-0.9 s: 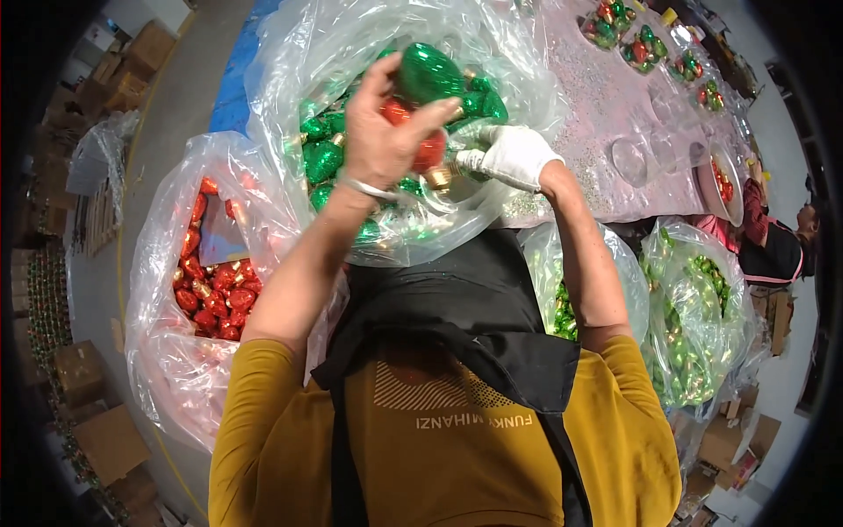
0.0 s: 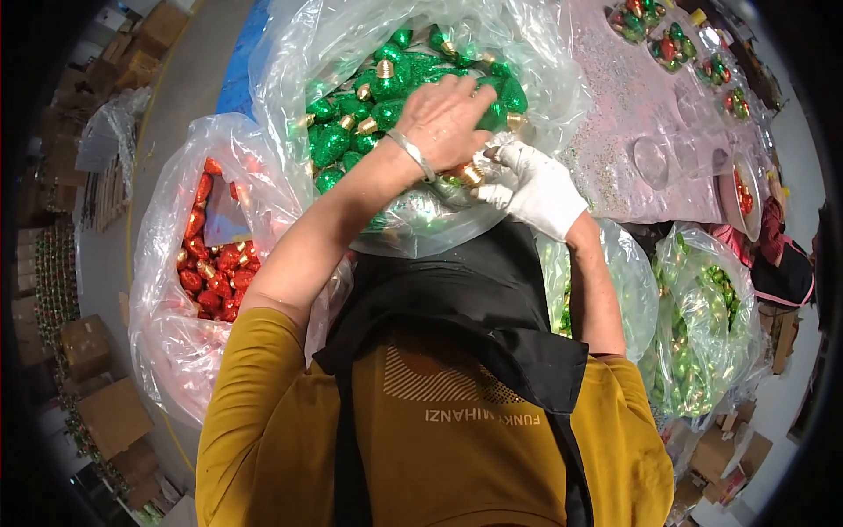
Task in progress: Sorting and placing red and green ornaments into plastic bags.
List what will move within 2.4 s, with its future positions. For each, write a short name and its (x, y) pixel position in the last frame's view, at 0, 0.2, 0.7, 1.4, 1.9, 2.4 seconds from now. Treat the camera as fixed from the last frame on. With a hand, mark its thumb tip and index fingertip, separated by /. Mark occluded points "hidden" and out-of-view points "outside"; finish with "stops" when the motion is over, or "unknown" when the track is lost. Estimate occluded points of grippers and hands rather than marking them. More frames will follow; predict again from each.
red glitter bulb ornament: (456, 170) (466, 154) (459, 153) (432, 200) stops
clear plastic container: (462, 179) (462, 174) (459, 172) (444, 193) stops
left hand: (478, 130)/(476, 92) (480, 140)/(479, 111) (423, 189)/(426, 171) (404, 205)/(409, 194) (394, 209)/(388, 199) (394, 211)/(393, 201)
right hand: (486, 180)/(487, 161) (483, 172)/(490, 162) (496, 185)/(493, 171) (450, 172)/(453, 169) (436, 164)/(434, 160) (431, 167)/(433, 160)

